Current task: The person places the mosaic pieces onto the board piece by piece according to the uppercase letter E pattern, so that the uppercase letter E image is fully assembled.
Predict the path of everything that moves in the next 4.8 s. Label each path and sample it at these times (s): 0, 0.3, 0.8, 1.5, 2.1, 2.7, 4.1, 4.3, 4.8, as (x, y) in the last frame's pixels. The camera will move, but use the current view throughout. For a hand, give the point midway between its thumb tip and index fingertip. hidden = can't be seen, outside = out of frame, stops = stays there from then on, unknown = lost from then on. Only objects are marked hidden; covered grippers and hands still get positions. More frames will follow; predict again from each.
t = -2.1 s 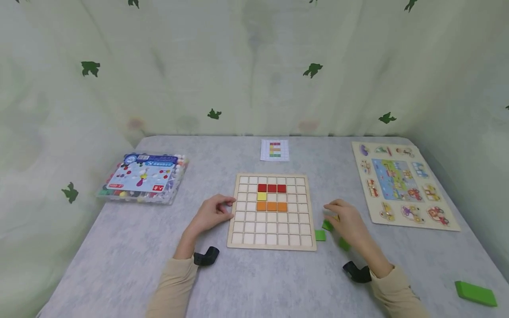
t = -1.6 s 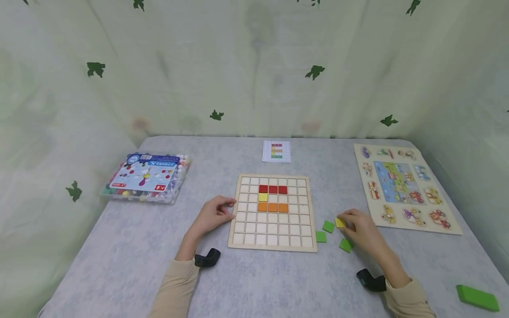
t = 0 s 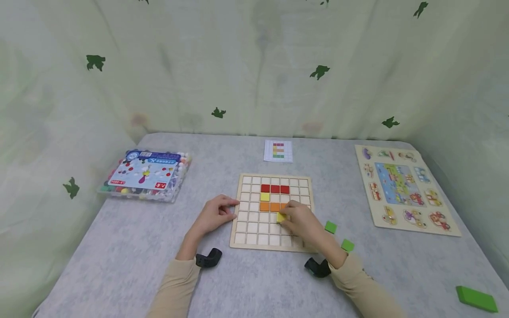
yellow square mosaic tile: (282, 217) (270, 217) (265, 217) stops
green square mosaic tile: (331, 227) (331, 227) (331, 227) (331, 227) (331, 227) (331, 227) (311, 222) (299, 222) (271, 229)
right hand: (272, 217) (262, 217) (257, 217) (259, 216) (298, 216) (321, 223) (302, 222) (291, 223) (263, 229)

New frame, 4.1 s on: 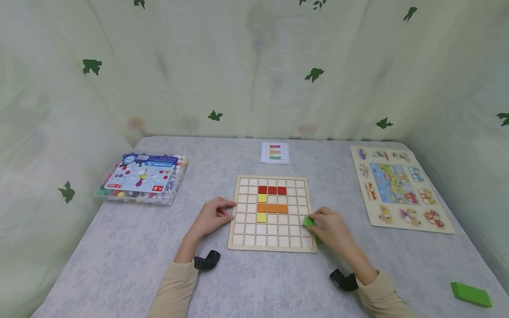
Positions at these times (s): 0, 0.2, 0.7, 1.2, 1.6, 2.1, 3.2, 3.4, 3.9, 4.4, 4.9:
green square mosaic tile: (309, 222) (296, 222) (269, 229) (263, 230) stops
green square mosaic tile: (319, 239) (319, 239) (319, 239) (319, 239) (319, 239) (319, 239) (319, 236) (320, 236) (320, 236) (313, 228) (285, 227)
right hand: (300, 222) (288, 223) (261, 230) (255, 231) (255, 229) (256, 229) (310, 232) (311, 234) (311, 236) (303, 229) (276, 228)

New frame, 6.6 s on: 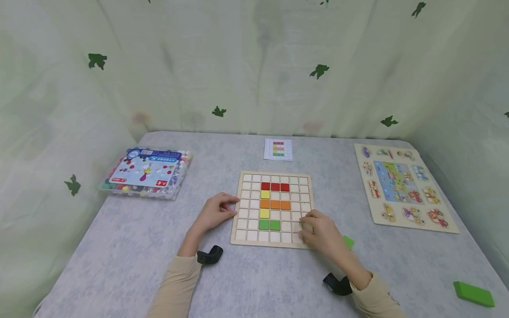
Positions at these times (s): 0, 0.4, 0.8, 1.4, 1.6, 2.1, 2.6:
green square mosaic tile: (348, 242) (349, 240) (349, 239) (347, 241) (345, 240) (310, 230) hidden
right hand: (292, 227) (319, 230) (335, 236) (337, 242) (335, 242) (301, 231) unknown

